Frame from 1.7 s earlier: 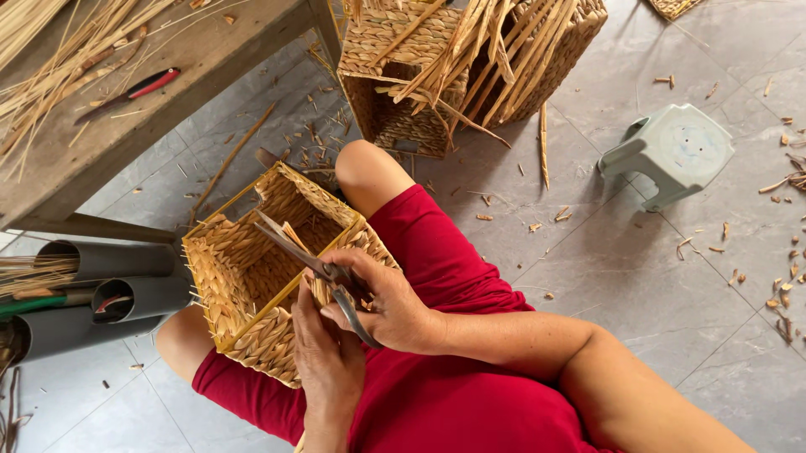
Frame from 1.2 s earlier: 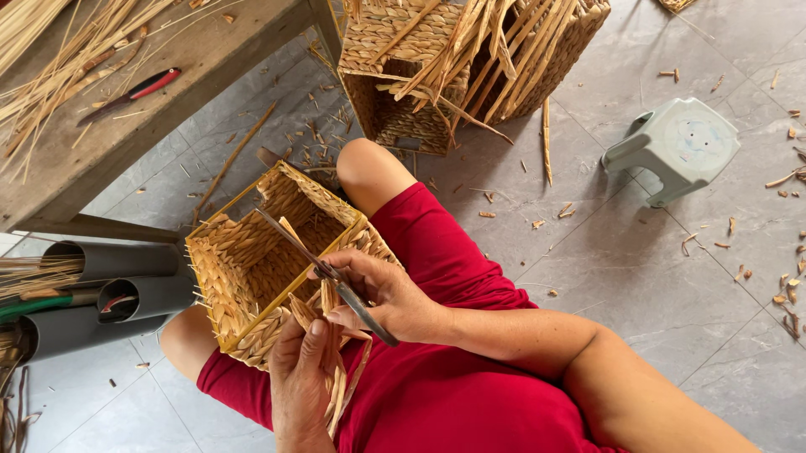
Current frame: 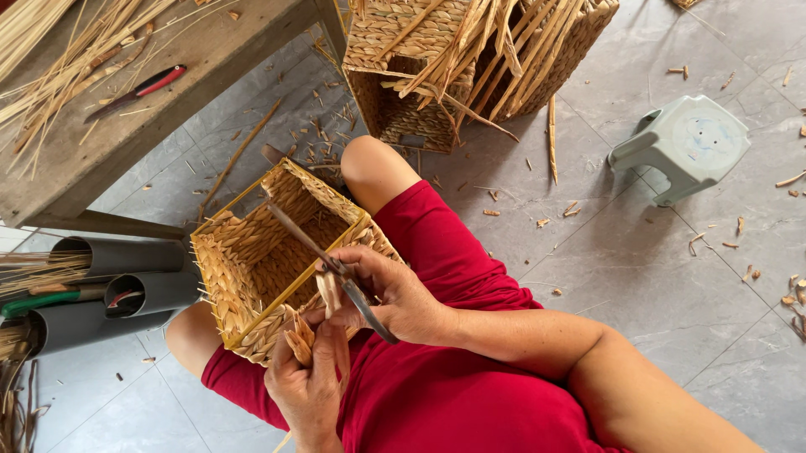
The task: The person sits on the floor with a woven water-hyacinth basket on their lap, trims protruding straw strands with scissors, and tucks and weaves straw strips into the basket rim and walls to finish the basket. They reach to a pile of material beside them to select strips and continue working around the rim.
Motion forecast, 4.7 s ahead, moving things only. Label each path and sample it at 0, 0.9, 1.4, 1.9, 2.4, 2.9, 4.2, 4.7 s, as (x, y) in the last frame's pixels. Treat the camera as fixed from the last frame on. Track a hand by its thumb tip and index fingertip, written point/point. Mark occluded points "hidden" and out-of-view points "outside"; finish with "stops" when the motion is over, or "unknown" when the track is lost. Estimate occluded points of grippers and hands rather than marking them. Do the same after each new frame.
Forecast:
large metal scissors: (339, 271) (352, 254) (341, 263) (340, 271) (351, 252) (340, 271) (390, 294) (379, 297)
bunch of straw strips: (317, 337) (330, 336) (324, 340) (326, 338) (304, 348) (300, 356) (334, 330) (336, 341)
left hand: (326, 324)/(323, 319) (346, 332)/(339, 330) (339, 325)/(336, 314) (341, 322)/(342, 317) (300, 329)/(300, 319) (280, 333)/(284, 325) (314, 305)/(323, 290) (322, 318)/(331, 294)
right hand: (337, 318)/(325, 262) (345, 294)/(337, 246) (341, 304)/(331, 256) (339, 310)/(328, 261) (349, 309)/(339, 241) (355, 338)/(340, 258) (402, 336)/(382, 273) (381, 333)/(356, 288)

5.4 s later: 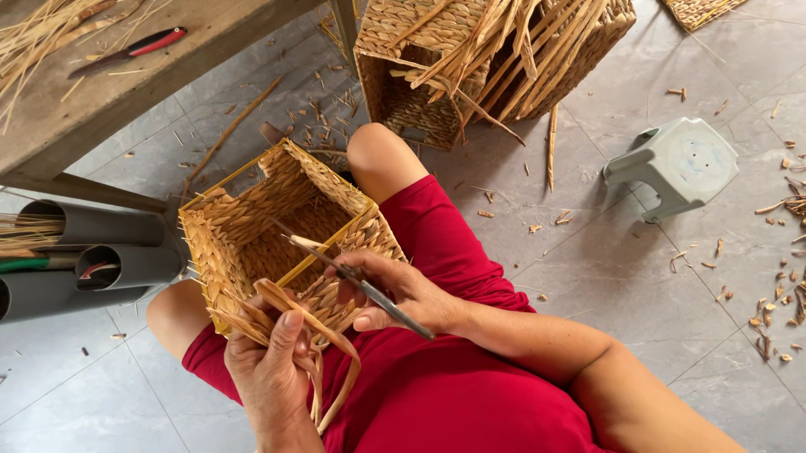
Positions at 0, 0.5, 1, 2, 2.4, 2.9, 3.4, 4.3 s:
large metal scissors: (353, 278) (384, 280) (375, 289) (350, 274) (338, 275) (342, 269) (346, 269) (459, 167)
bunch of straw strips: (296, 333) (316, 311) (323, 313) (303, 316) (307, 316) (301, 321) (337, 308) (371, 278)
left hand: (292, 314)/(278, 298) (318, 293)/(309, 281) (334, 281)/(329, 272) (307, 297)/(306, 285) (300, 299)/(308, 288) (297, 300)/(306, 286) (359, 307)/(325, 255) (306, 376)/(299, 341)
right hand: (357, 326)/(331, 274) (386, 321)/(360, 261) (385, 338)/(363, 268) (353, 323)/(343, 263) (342, 316)/(332, 266) (343, 308)/(335, 259) (348, 317)/(338, 257) (436, 199)/(439, 166)

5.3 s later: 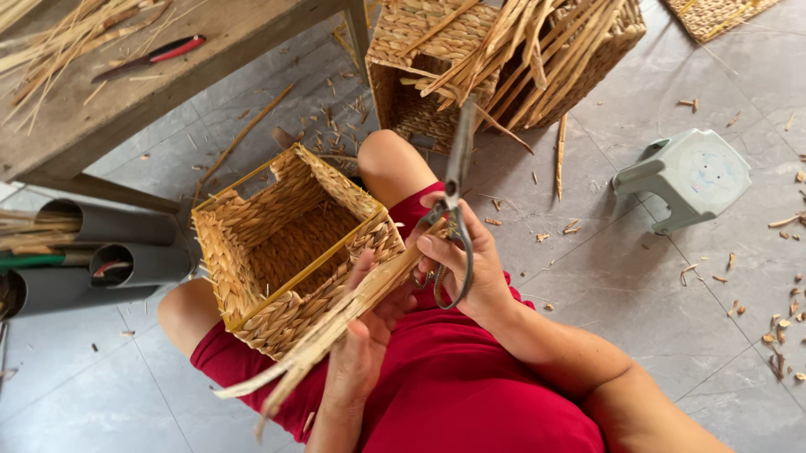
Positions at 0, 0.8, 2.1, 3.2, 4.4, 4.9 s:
large metal scissors: (451, 204) (489, 34) (466, 51) stops
bunch of straw strips: (353, 308) (231, 287) (264, 220) (308, 243) stops
single flat straw strip: hidden hidden (626, 184) (337, 306) (393, 298) (341, 338)
left hand: (352, 326)/(371, 262) (293, 306)/(302, 280) (288, 260)/(285, 243) (384, 330)/(392, 322) (300, 313)/(290, 307) (270, 342)/(259, 335)
right hand: (426, 238)/(427, 200) (484, 64)/(494, 25) (702, 173)/(694, 173) (391, 331)/(372, 296) (407, 309)/(411, 311) (353, 348)/(359, 341)

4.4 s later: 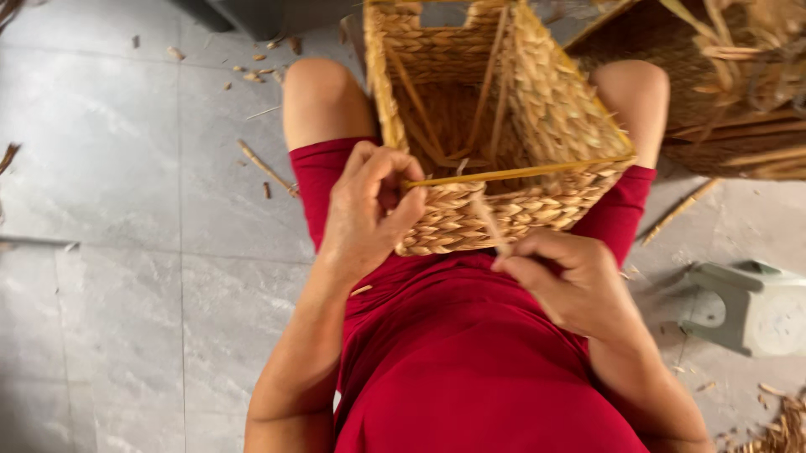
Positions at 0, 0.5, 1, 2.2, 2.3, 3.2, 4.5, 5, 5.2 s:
woven basket with yellow wire rim: (485, 126) (446, 130) (448, 129) (443, 130) (446, 130) (445, 133) (444, 132) (443, 131) (449, 133)
single flat straw strip: (499, 239) (438, 242) (427, 243) stops
left hand: (417, 190)/(413, 176) (353, 187)/(348, 173) (350, 181)/(346, 174) (346, 177)/(343, 165) (347, 177)/(343, 165) (335, 179)/(340, 167) (344, 172)/(342, 163) (345, 175)/(340, 166) (358, 177)/(351, 168)
right hand: (507, 259)/(506, 262) (445, 260)/(448, 256) (432, 262)/(436, 258) (430, 263)/(432, 257) (429, 263)/(432, 258) (429, 263)/(431, 256) (431, 263)/(433, 259) (433, 262)/(431, 256) (439, 261)/(437, 257)

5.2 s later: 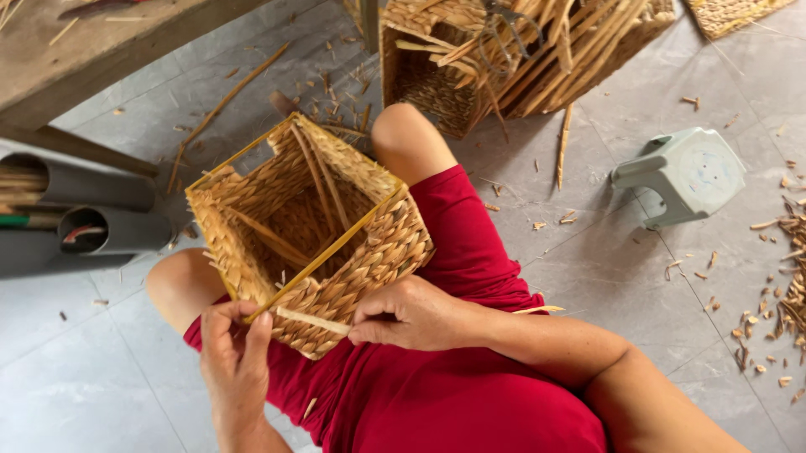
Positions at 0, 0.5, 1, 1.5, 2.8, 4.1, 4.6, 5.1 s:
woven basket with yellow wire rim: (309, 235) (325, 220) (309, 223) (298, 228) (326, 210) (303, 221) (311, 242) (307, 241)
single flat straw strip: (343, 330) (391, 303) (401, 298) (366, 329) (409, 292) (301, 360) (270, 250) (175, 180)
left hand: (265, 313)/(255, 310) (301, 308)/(278, 288) (290, 305)/(281, 288) (287, 276)/(277, 280) (317, 288)/(317, 285) (303, 291)/(291, 287) (268, 311)/(263, 313) (259, 321)/(254, 326)
right hand: (358, 339)/(359, 335) (401, 308)/(406, 313) (398, 297)/(407, 312) (360, 283)/(363, 277) (320, 271)/(318, 271) (310, 416)/(275, 413) (167, 165)/(152, 170) (72, 51)/(83, 68)

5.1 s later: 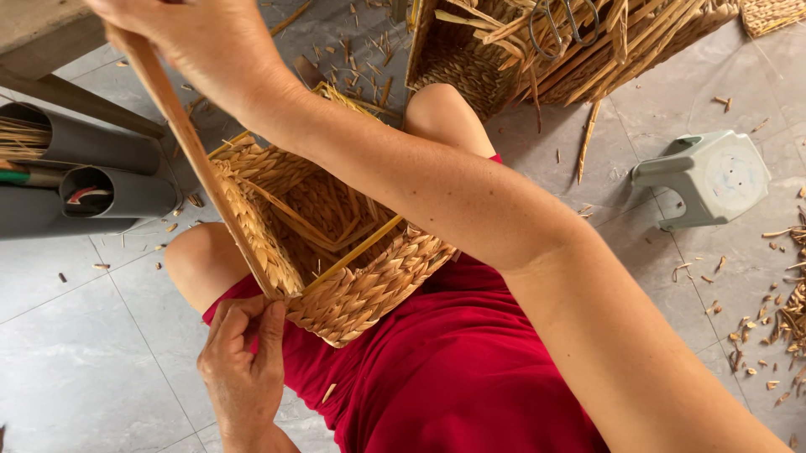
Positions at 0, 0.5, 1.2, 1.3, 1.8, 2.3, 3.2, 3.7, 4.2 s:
woven basket with yellow wire rim: (327, 224) (345, 219) (341, 216) (340, 217) (342, 215) (337, 205) stops
single flat straw strip: (195, 151) (249, 163) (292, 204) (290, 205) (274, 192) (310, 267) (448, 307) (397, 352) (257, 198)
left hand: (276, 304)/(271, 308) (288, 296)/(284, 295) (318, 292)/(306, 289) (325, 292)/(309, 288) (314, 284)/(311, 283) (312, 279)/(306, 282) (322, 282)/(315, 269) (329, 278)/(322, 265) (328, 268)/(327, 268)
right hand: outside/(99, 18) (246, 77)/(258, 114) (265, 137)/(281, 158) (263, 154)/(277, 173) (305, 211)/(301, 192) (439, 390)/(425, 395) (590, 327)/(564, 325) (509, 409)/(486, 428) (288, 87)/(316, 113)

